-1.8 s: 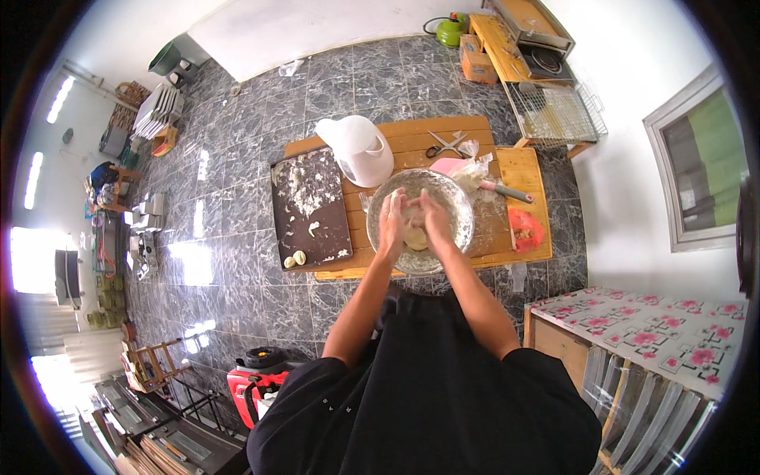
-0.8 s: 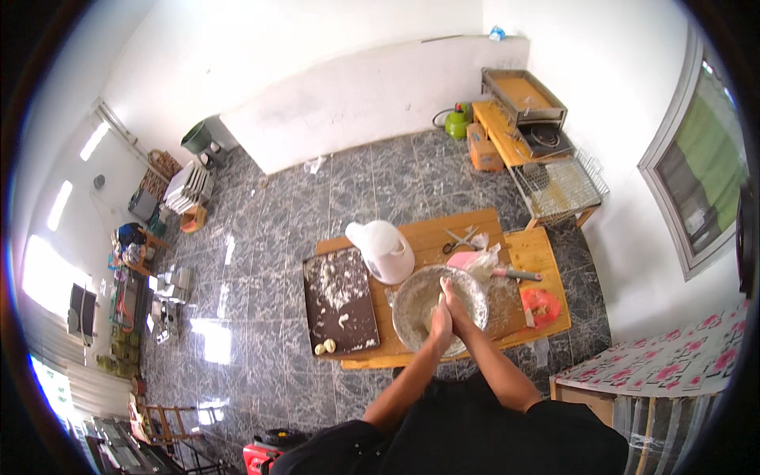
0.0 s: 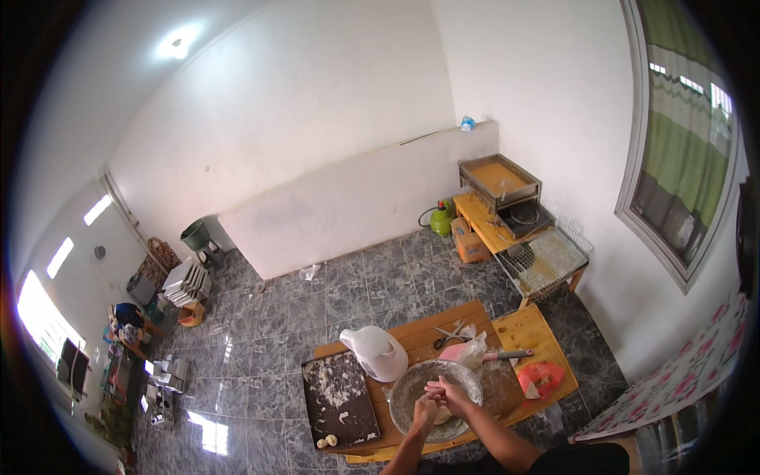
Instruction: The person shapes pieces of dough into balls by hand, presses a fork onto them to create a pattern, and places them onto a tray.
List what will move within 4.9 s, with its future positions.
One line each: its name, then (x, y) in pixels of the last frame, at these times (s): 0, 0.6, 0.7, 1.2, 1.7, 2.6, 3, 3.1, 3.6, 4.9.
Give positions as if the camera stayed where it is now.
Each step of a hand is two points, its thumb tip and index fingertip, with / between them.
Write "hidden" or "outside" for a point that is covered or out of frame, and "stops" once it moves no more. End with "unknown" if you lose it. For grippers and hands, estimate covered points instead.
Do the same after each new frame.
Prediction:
left hand: (438, 402)/(446, 393) (422, 396)/(428, 398) (419, 393)/(431, 393) (423, 393)/(436, 399) (439, 392)/(431, 381) (447, 389)/(454, 382) (440, 388)/(453, 384) (444, 394)/(455, 393) (448, 404)/(446, 398) (446, 395)/(448, 392)
right hand: (439, 378)/(428, 385) (450, 377)/(440, 394) (439, 383)/(428, 393) (445, 380)/(442, 371) (449, 385)/(428, 387) (467, 380)/(461, 377) (448, 378)/(445, 373) (452, 375)/(448, 368) (459, 374)/(437, 381) (464, 382)/(445, 380)

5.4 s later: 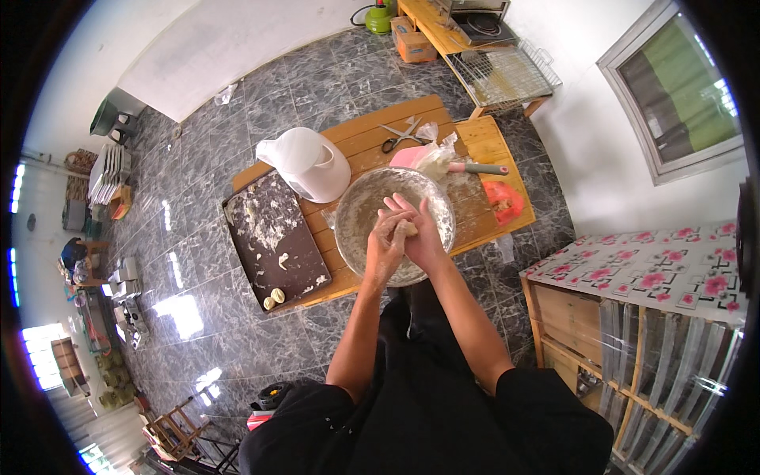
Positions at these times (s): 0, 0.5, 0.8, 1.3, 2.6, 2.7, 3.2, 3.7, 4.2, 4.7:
small dough ball: (406, 229) (391, 223) (385, 216) (376, 223) hidden hidden hidden (416, 232) hidden hidden
left hand: (400, 219)/(407, 217) (375, 208)/(393, 212) (372, 202)/(388, 193) (360, 200)/(378, 220) (362, 209)/(384, 228) (398, 214)/(414, 216) (370, 210)/(357, 199) (388, 197)/(364, 172) (378, 199)/(384, 187) (385, 179)/(360, 162)
right hand: (430, 198)/(395, 195) (414, 206)/(393, 220) (425, 208)/(391, 200) (430, 208)/(405, 198) (427, 203)/(410, 191) (429, 199)/(395, 195) (401, 204)/(383, 187) (396, 202)/(376, 197) (408, 193)/(398, 181) (424, 182)/(392, 173)

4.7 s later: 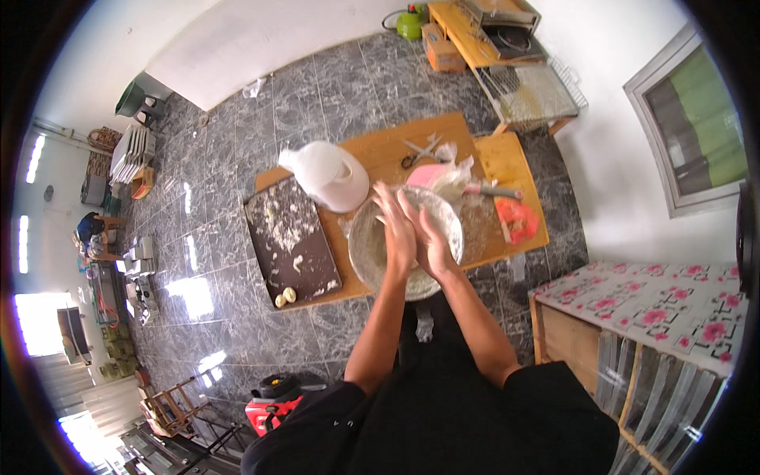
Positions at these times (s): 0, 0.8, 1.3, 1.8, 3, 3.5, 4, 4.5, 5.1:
small dough ball: hidden hidden hidden hidden hidden hidden (431, 233) (421, 221) hidden
left hand: (393, 203)/(372, 182) (425, 233)/(392, 200) (379, 207)/(346, 175) (401, 236)/(390, 193) (369, 209)/(344, 192) (402, 222)/(385, 208) (432, 237)/(425, 231) (402, 219)/(404, 220) (424, 214)/(424, 207)
right hand: (430, 207)/(402, 194) (422, 193)/(394, 176) (422, 207)/(379, 201) (426, 183)/(392, 178) (410, 209)/(378, 206) (422, 195)/(396, 188) (437, 176)/(412, 176) (415, 189)/(390, 195) (426, 177)/(407, 173)

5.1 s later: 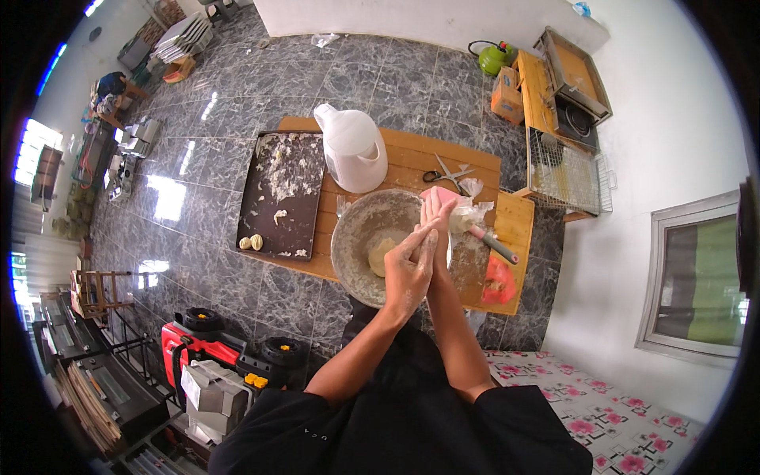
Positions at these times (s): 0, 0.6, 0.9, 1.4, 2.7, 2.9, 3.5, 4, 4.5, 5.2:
small dough ball: hidden hidden hidden hidden (399, 241) (382, 240) hidden hidden hidden hidden
left hand: (431, 233)/(433, 226) (414, 232)/(395, 201) (396, 209)/(390, 177) (401, 231)/(387, 197) (395, 219)/(409, 225) (368, 216)/(376, 237) (346, 231)/(370, 238) (393, 229)/(400, 237) (408, 246)/(413, 229) (393, 247)/(399, 234)
right hand: (449, 200)/(431, 187) (422, 197)/(391, 188) (393, 218)/(384, 202) (394, 228)/(373, 222) (447, 221)/(420, 194) (448, 224)/(419, 205) (397, 228)/(395, 250) (403, 234)/(379, 233) (407, 209)/(379, 202) (400, 226)/(373, 227)

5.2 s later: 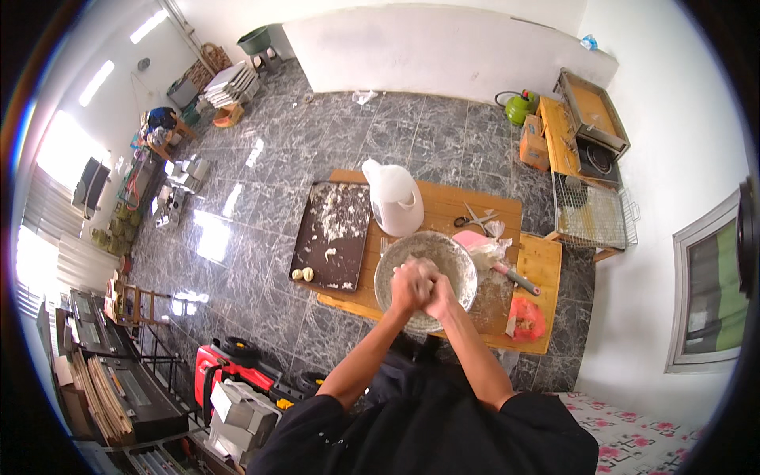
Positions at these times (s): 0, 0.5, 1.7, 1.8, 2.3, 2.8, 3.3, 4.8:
small dough ball: hidden hidden hidden (430, 279) (412, 284) hidden hidden hidden
left hand: (425, 281)/(430, 270) (407, 269)/(388, 265) (429, 262)/(434, 274) (411, 260)/(420, 269) (403, 269)/(416, 274) (454, 285)/(459, 268) (422, 276)/(416, 265) (440, 267)/(445, 255)
right hand: (431, 262)/(407, 265) (416, 268)/(392, 266) (440, 263)/(418, 264) (436, 260)/(422, 263) (428, 265)/(419, 261) (430, 263)/(404, 261) (417, 273)/(397, 273) (442, 261)/(415, 260)

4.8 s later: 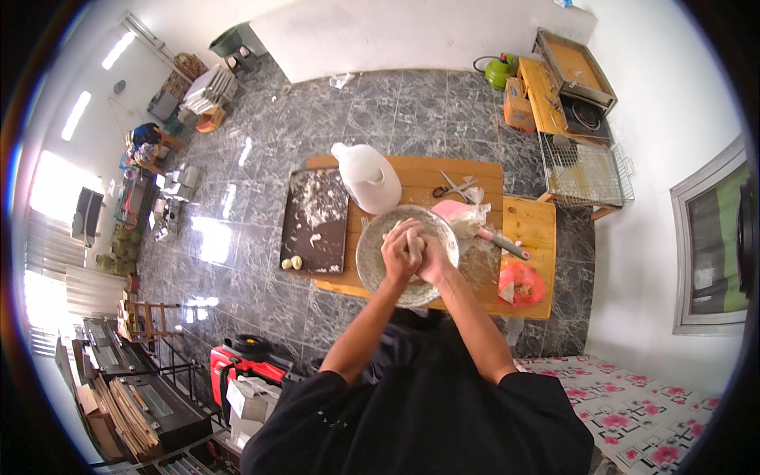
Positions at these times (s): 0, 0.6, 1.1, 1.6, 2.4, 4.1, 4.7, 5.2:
metal fork: (365, 222) (365, 222) (365, 222) (365, 222) (365, 222) (365, 222) (364, 231) (340, 228)
left hand: (421, 241)/(425, 228) (426, 244)/(433, 238) (414, 243)/(416, 232) (408, 237)/(415, 232) (411, 230)/(411, 228) (364, 243)/(362, 246) (370, 246)/(370, 251) (353, 243)/(348, 245)
right hand: (422, 235)/(397, 236) (427, 232)/(407, 234) (414, 233)/(390, 235) (413, 232)/(389, 225) (404, 222)/(384, 222) (410, 233)/(393, 221) (418, 242)/(409, 218) (431, 222)/(407, 206)

